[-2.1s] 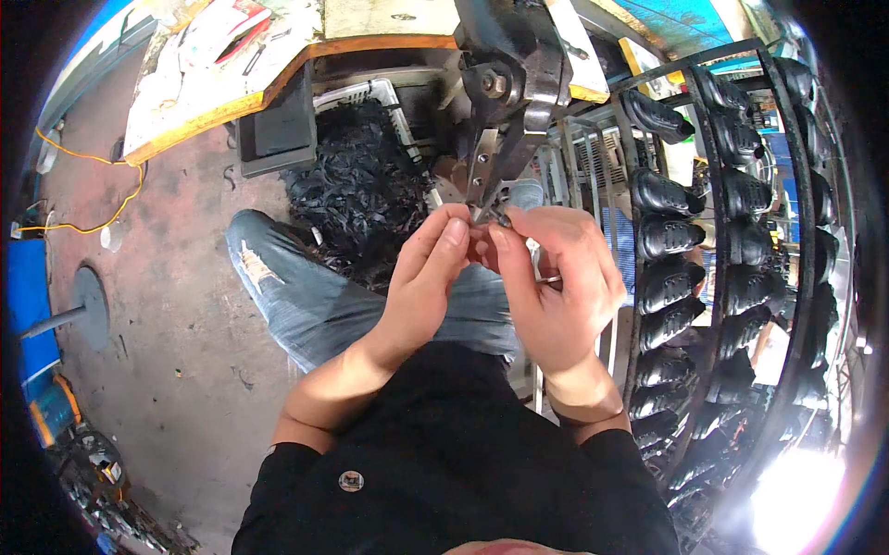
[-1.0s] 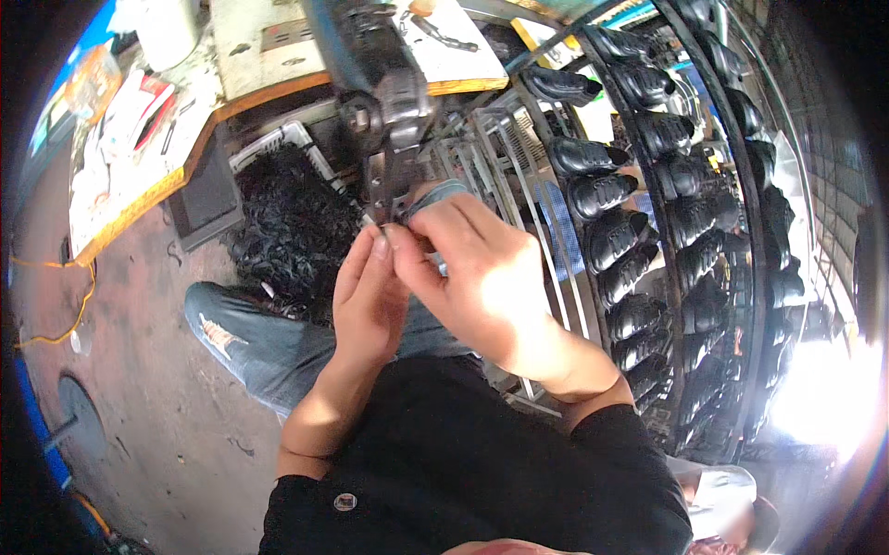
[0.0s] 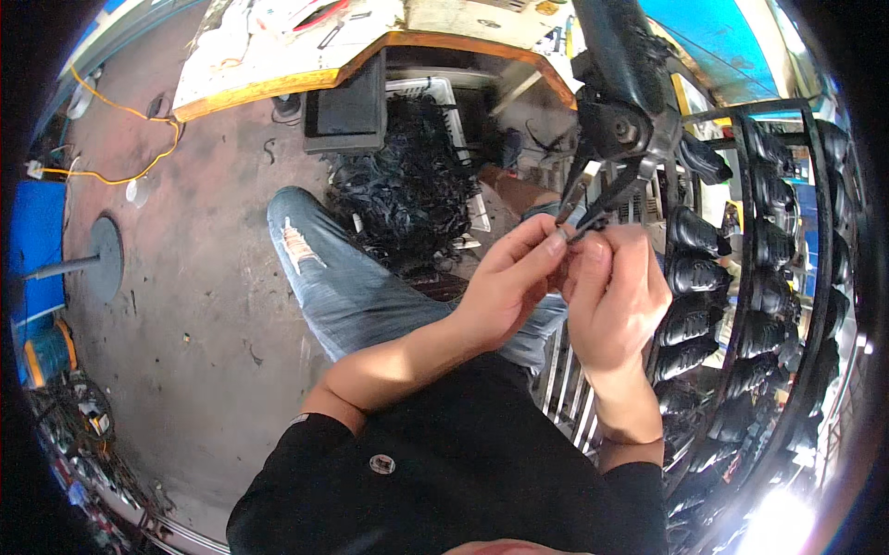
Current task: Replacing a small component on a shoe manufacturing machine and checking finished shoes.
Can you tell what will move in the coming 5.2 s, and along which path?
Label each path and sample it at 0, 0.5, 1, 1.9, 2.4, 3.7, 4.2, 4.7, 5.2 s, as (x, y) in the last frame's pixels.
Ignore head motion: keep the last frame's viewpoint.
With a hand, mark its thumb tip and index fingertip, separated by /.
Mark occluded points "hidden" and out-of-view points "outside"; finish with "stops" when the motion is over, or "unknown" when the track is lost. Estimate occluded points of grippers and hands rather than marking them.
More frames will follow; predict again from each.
left hand: (551, 232)/(569, 234) (550, 232)/(566, 235) (527, 219)/(549, 218) (561, 244)/(561, 246) (564, 247)/(561, 249) (559, 246)/(558, 251) (544, 241)/(550, 240) (545, 238)/(550, 235) (536, 231)/(542, 242)
right hand: (586, 237)/(597, 238) (580, 240)/(601, 242) (570, 233)/(589, 248) (589, 230)/(599, 243) (585, 241)/(598, 259) (583, 233)/(599, 246) (570, 239)/(589, 249) (580, 230)/(594, 246) (577, 235)/(593, 255)

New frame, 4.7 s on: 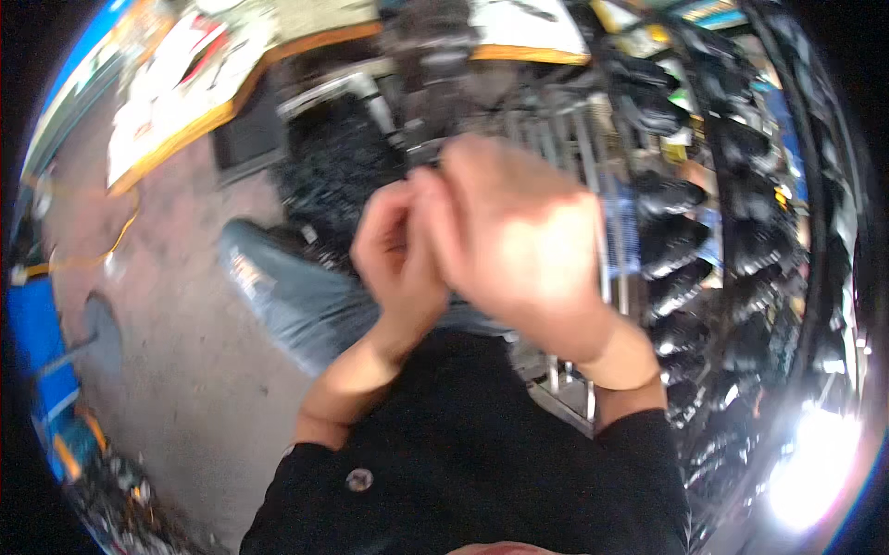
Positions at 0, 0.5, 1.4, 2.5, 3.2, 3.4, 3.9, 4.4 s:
small metal blade: hidden hidden (461, 264) (440, 183) stops
metal hex key: hidden hidden (491, 290) (508, 219) (473, 184) (472, 183) (452, 173) (469, 187)
left hand: (425, 197)/(433, 192) (411, 193)/(428, 202) (462, 275)/(466, 251) (442, 199)/(461, 198) (447, 199)/(457, 210) stops
right hand: (433, 175)/(461, 187) (429, 182)/(465, 198) (474, 261)/(479, 229) (521, 222)/(510, 214) (501, 215)/(479, 178) (519, 210)/(488, 177) (542, 184)/(476, 171) (484, 205)/(489, 175)

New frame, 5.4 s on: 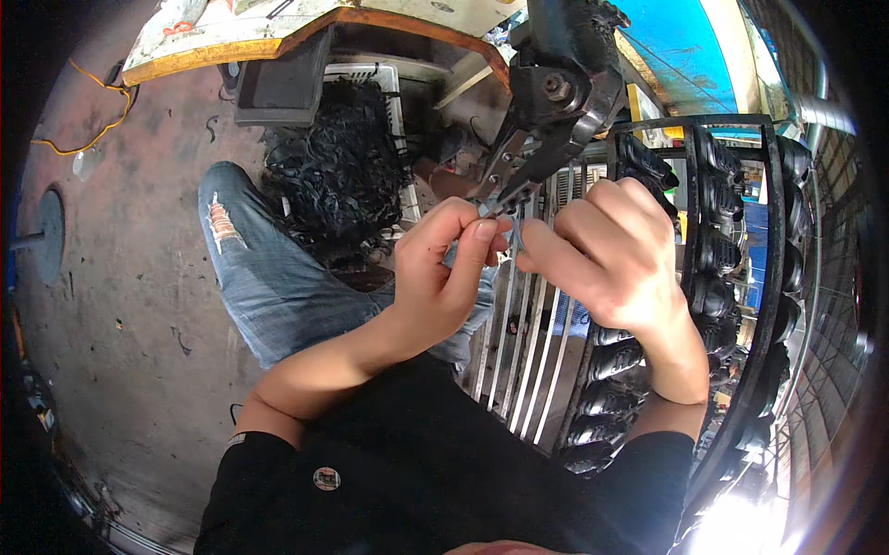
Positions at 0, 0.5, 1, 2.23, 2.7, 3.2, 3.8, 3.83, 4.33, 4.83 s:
small metal blade: (489, 208) (492, 207) (486, 213) (467, 220) (460, 207) hidden hidden hidden hidden hidden
metal hex key: (517, 233) (514, 219) (513, 232) (496, 225) (492, 216) (383, 258) (447, 177) (450, 174) hidden hidden
left hand: (487, 226)/(498, 234) (488, 226)/(493, 240) (485, 231)/(480, 244) (463, 226)/(486, 227) (466, 221)/(485, 235) (387, 298)/(395, 286) (423, 202)/(423, 199) (428, 200)/(428, 199) (274, 109)/(299, 102) (282, 173)/(300, 166)
right hand: (536, 258)/(539, 232) (572, 249)/(553, 233) (498, 260)/(511, 245) (501, 240)/(473, 248) (514, 235)/(472, 235) (383, 275)/(375, 270) (442, 188)/(430, 185) (449, 184)/(436, 184) (521, 15)/(525, 24) outside

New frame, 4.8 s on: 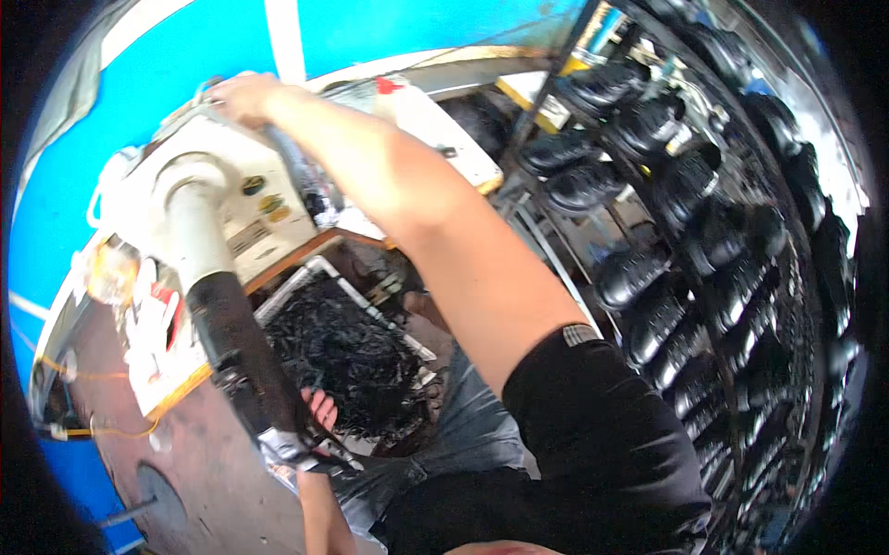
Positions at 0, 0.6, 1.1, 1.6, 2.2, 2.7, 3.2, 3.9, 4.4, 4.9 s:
black leather shoe: hidden hidden (774, 462) (774, 462) (779, 448) (545, 462) (436, 406) (437, 398) (340, 447) (323, 454)
left hand: (301, 403)/(311, 388) (330, 414)/(335, 407) (355, 406)/(358, 399) (375, 405)/(378, 398) (384, 410)/(386, 404) (439, 481)/(443, 411) (422, 482)/(330, 405) (393, 486)/(326, 432) (312, 498)/(258, 444) (335, 503)/(242, 459)
right hand: (209, 114)/(208, 99) (290, 105)/(290, 107) (610, 348)/(616, 313) (687, 416)/(699, 402) (758, 477)/(775, 473) (670, 467)/(662, 412) (533, 361)/(518, 326) (534, 330)/(520, 290) (440, 418)/(419, 350) (398, 452)/(374, 396)

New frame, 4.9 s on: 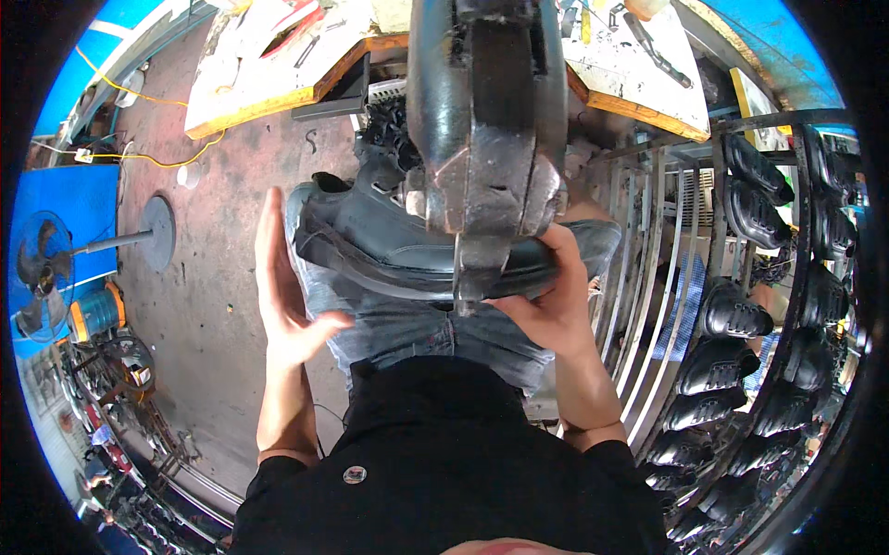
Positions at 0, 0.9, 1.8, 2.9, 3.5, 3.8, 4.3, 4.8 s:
black leather shoe: (410, 250) (476, 272) (563, 247) (572, 267) (570, 267) (458, 268) (411, 261) (478, 294)
left hand: (362, 321)/(279, 208) (463, 321)/(452, 251) (414, 274)/(424, 238) (473, 317)/(459, 222) (398, 279)/(391, 224) (336, 272)/(345, 221) (409, 333)/(357, 221) (459, 325)/(436, 234)
right hand: (482, 301)/(510, 221) (473, 283)/(512, 204) (620, 300)/(657, 208) (631, 305)/(680, 222) (606, 340)/(703, 238) (565, 334)/(632, 229) (480, 326)/(497, 215) (479, 326)/(530, 213)

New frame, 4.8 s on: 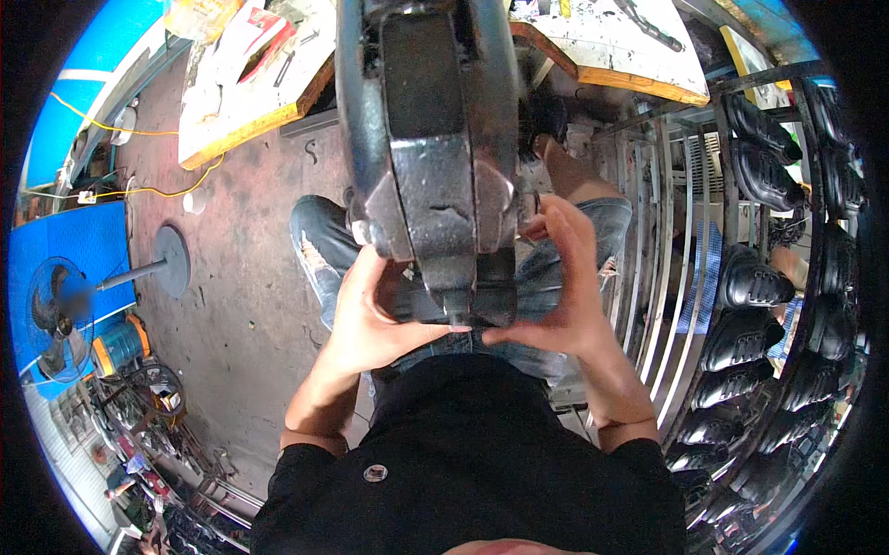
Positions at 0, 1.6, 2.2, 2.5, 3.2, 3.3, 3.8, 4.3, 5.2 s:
black leather shoe: (479, 294) (518, 259) (549, 257) (607, 298) (685, 532) (684, 548) (712, 520) hidden hidden
black leather shoe: hidden hidden hidden hidden hidden hidden (687, 553) (668, 526) (592, 263)
left hand: (466, 326)/(432, 236) (461, 326)/(408, 232) (419, 326)/(406, 257) (497, 349)/(507, 292) (565, 401)/(608, 381) (551, 391)/(582, 378) (529, 361)/(554, 344) (544, 386)/(588, 348) (485, 345)/(440, 190)
right hand: (488, 324)/(525, 203) (593, 299)/(586, 220) (715, 246)/(680, 169) (773, 308)/(749, 205) outside outside outside outside/(688, 551) (704, 317)/(712, 244)

